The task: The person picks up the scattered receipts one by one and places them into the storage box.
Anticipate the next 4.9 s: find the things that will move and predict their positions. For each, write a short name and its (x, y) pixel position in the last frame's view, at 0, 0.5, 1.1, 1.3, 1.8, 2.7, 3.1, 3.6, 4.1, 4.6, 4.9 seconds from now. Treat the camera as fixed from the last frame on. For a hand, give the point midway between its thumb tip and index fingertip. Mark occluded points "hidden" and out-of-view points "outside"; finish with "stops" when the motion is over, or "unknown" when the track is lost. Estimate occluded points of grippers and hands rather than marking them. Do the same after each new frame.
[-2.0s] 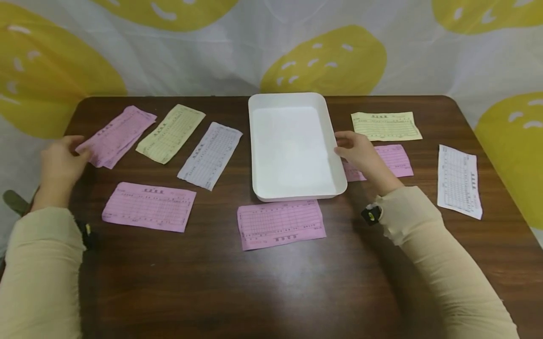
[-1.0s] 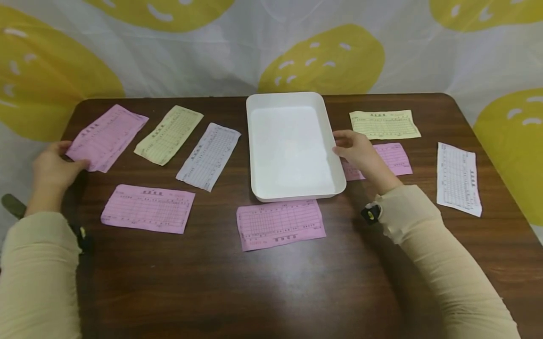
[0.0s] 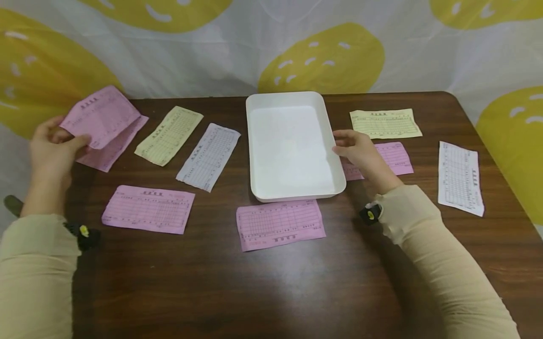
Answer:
pink paper receipt: (100, 117) (125, 105) (199, 100) (226, 103) (271, 118) (290, 137) (292, 137) (291, 136) (290, 133) (287, 136) (287, 136)
left hand: (95, 129) (120, 116) (188, 110) (213, 111) (253, 122) (271, 135) (271, 133) (271, 128) (267, 124) (247, 122) (198, 120)

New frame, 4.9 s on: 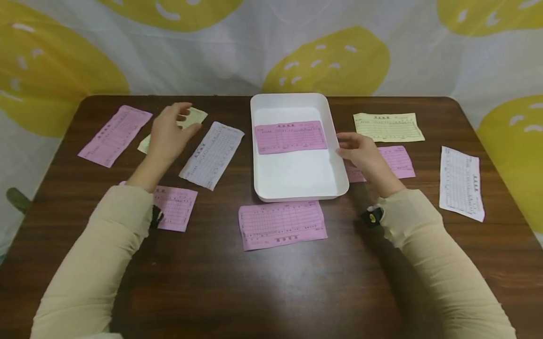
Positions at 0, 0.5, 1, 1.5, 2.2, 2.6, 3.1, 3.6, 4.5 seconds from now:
pink paper receipt: (115, 136) (115, 136) (115, 136) (116, 135) (111, 136) (110, 136) (104, 119) (132, 100) (233, 111)
left hand: (203, 118) (127, 126) (107, 139) (104, 147) (105, 156) (98, 152) (99, 134) (125, 121) (216, 127)

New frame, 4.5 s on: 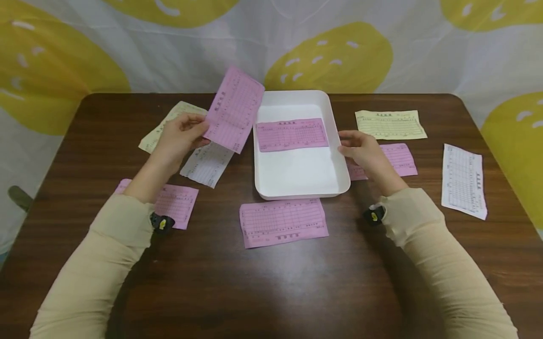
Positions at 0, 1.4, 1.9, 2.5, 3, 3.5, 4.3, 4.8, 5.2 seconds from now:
pink paper receipt: (234, 109) (296, 153) (296, 153) (293, 162) stops
left hand: (217, 125) (277, 151) (277, 150) (273, 146) (250, 141) (213, 137) (159, 138) (157, 141) (161, 143)

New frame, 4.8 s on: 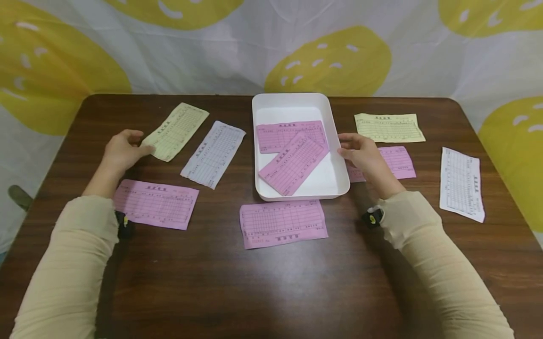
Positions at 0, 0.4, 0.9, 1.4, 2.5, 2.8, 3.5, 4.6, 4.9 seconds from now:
yellow paper receipt: (175, 132) (177, 132) (177, 130) (177, 123) (206, 97) (233, 102) (288, 129) (306, 154) (307, 154)
left hand: (157, 142) (161, 144) (162, 143) (167, 138) (203, 118) (228, 123) (274, 145) (292, 163) (292, 161)

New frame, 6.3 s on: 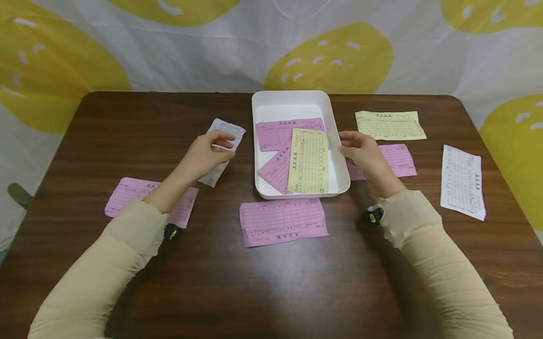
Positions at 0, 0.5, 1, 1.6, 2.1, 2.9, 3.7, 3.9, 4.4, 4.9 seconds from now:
white paper receipt: (222, 141) (222, 141) (222, 141) (222, 141) (214, 153) (218, 156) (220, 158) (220, 157) (219, 155) (220, 145)
left hand: (239, 147) (205, 145) (199, 149) (202, 153) (204, 155) (205, 159) (209, 157) (209, 160) (208, 157) (211, 145)

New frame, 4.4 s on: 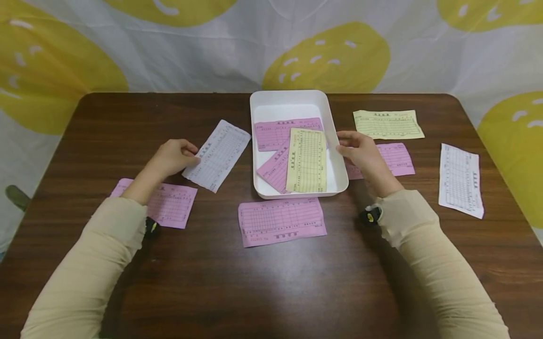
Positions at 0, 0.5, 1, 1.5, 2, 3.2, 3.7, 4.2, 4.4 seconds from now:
white paper receipt: (217, 155) (218, 146) (222, 122) (246, 117) (272, 134) (277, 143) (278, 151) stops
white plastic storage tray: (297, 144) (297, 144) (297, 144) (297, 144) (297, 144) (277, 137) stops
left hand: (206, 157) (209, 146) (212, 132) (230, 132) (255, 141) (261, 142) (251, 142) (208, 146) (193, 150)
right hand: (336, 142) (335, 142) (336, 142) (336, 142) (337, 141) (320, 136) stops

